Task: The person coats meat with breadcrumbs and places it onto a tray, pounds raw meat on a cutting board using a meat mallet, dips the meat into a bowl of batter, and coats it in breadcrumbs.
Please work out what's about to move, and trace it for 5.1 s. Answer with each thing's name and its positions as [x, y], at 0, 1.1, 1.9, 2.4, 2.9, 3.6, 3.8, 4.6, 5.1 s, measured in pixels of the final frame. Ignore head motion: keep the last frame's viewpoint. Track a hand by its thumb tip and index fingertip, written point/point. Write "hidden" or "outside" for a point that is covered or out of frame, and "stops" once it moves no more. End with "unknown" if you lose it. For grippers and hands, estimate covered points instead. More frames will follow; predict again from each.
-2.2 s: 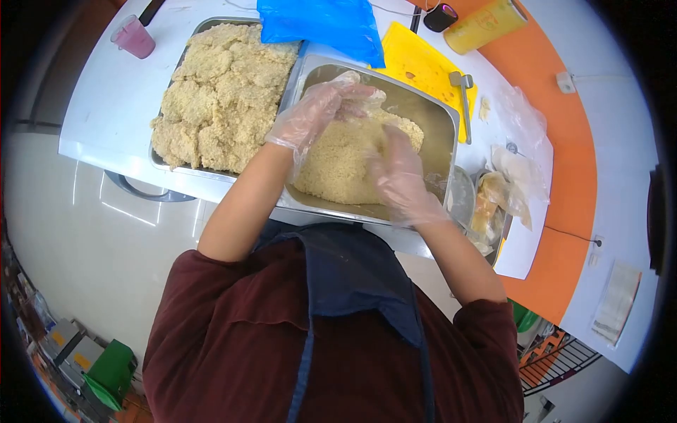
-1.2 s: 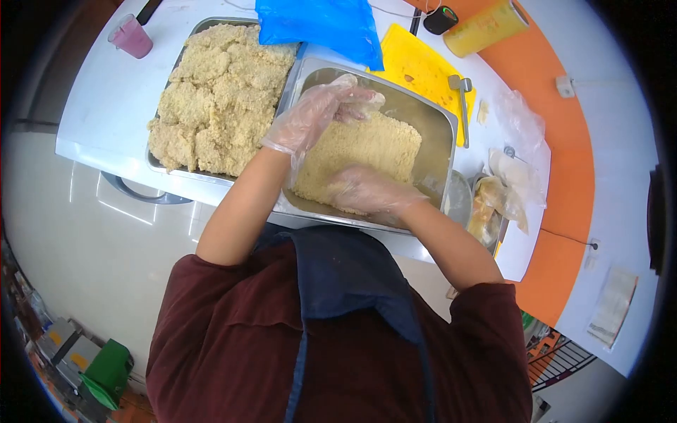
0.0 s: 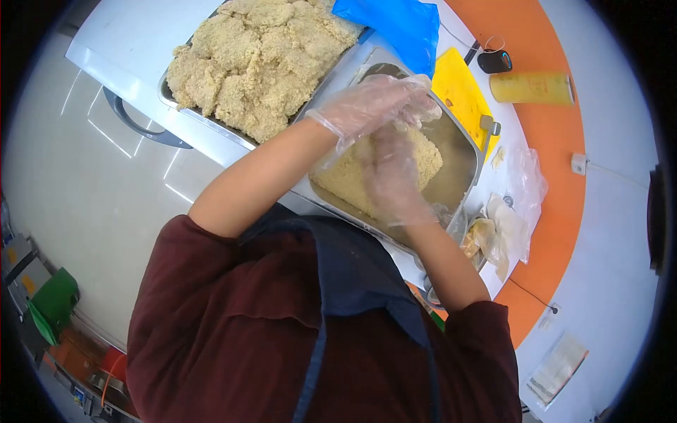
left hand: [430, 81]/[430, 105] [416, 69]/[434, 99] [422, 74]/[424, 103] [426, 76]/[432, 103] [425, 74]/[430, 95] [421, 71]/[427, 89] [429, 75]/[431, 93] [426, 73]/[430, 83] [421, 70]/[427, 98]
right hand: [374, 145]/[390, 126] [374, 142]/[392, 114] [367, 197]/[390, 200] [403, 150]/[418, 132] [378, 141]/[400, 131] [408, 144]/[420, 128] [424, 168]/[435, 159] [399, 142]/[399, 146] [428, 173]/[439, 150]

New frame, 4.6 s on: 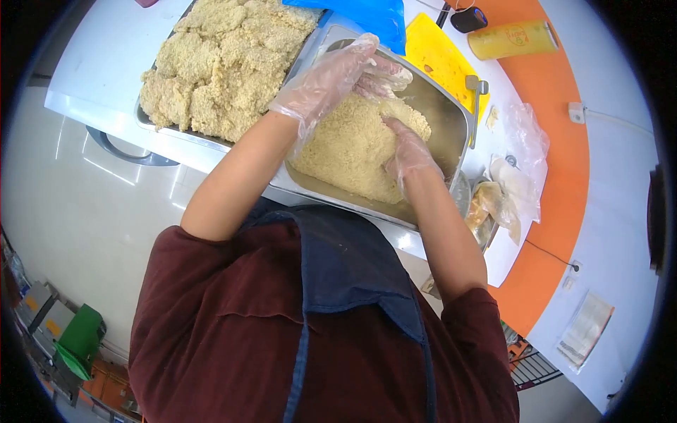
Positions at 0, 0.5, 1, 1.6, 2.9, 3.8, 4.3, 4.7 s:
breaded meat cutlet: [404, 119] [413, 128] [435, 118] [379, 126] hidden hidden hidden [377, 130]
left hand: [379, 37]/[392, 48] [375, 36]/[392, 64] [376, 37]/[394, 63] [371, 36]/[390, 68] [372, 31]/[393, 61] stops
right hand: [379, 117]/[383, 121] [417, 143]/[426, 117] [428, 120]/[434, 101] [353, 188]/[381, 182] [367, 180]/[389, 180] [357, 132]/[391, 104] [386, 109]/[392, 88] [366, 157]/[367, 125]

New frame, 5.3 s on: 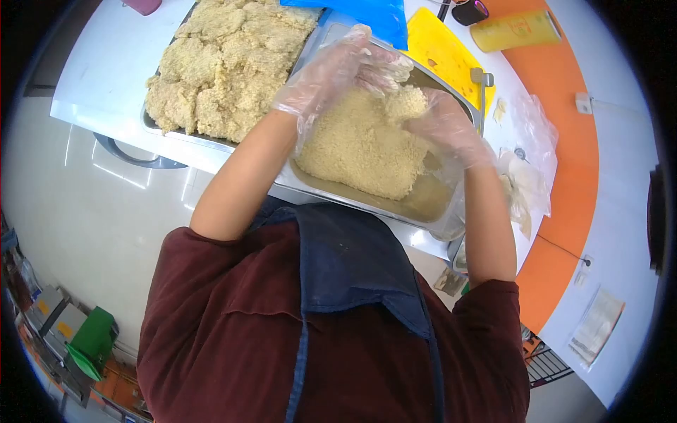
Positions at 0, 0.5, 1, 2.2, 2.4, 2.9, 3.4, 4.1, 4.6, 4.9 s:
breaded meat cutlet: [405, 105] [384, 121] hidden [377, 137] [379, 132] [419, 131] [421, 134] [433, 133] [438, 131] [421, 71]
left hand: [368, 29]/[389, 46] [370, 30]/[391, 54] [368, 31]/[393, 55] [365, 25]/[390, 46] [366, 25]/[390, 49] [349, 12]/[385, 36] [346, 12]/[382, 36] [354, 10]/[388, 40] [399, 85]/[396, 116] [395, 140]/[372, 150]
right hand: [406, 125]/[421, 95] [383, 191]/[406, 185] [380, 134]/[397, 103] [379, 161]/[380, 127] [382, 149]/[384, 119] [424, 103]/[406, 105] [427, 121]/[415, 108] [435, 118]/[427, 109] [441, 123]/[432, 103] [425, 57]/[407, 42]

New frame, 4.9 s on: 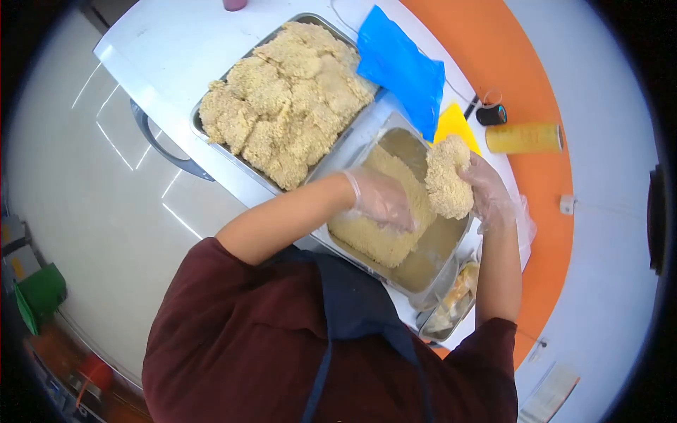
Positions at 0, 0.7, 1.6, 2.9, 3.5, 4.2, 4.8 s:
breaded meat cutlet: [449, 177] [313, 34] [314, 40] stops
clear plastic bag of raw meat: [457, 296] hidden hidden [494, 334] [473, 313] [472, 318] [467, 323]
left hand: [416, 227]/[391, 227] [411, 224]/[391, 221] [416, 220]/[402, 212] [406, 211]/[403, 192] [411, 215]/[402, 193] [409, 219]/[403, 197] [400, 218]/[400, 193]
right hand: [456, 168]/[444, 147] [309, 21]/[305, 22] [334, 27]/[335, 19] [482, 314]/[482, 311] [478, 290]/[479, 288] [476, 287]/[479, 283] [471, 280]/[473, 270]

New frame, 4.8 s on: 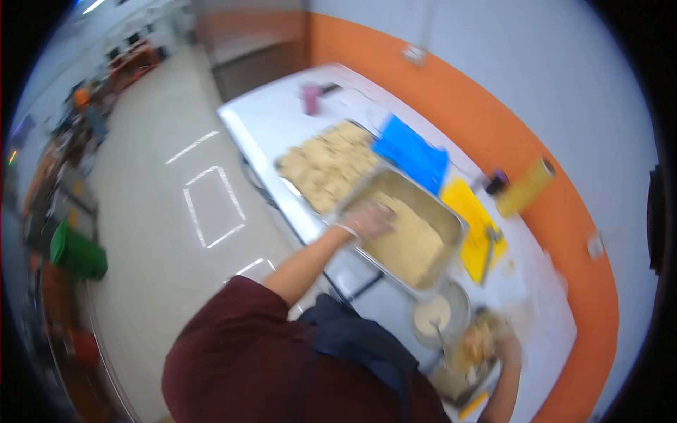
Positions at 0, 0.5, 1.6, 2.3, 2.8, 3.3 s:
right hand: [488, 331]/[491, 322] [483, 325]/[485, 315] [490, 348]/[494, 339] [494, 338]/[497, 333] [489, 365]/[497, 351] [482, 358]/[489, 349]

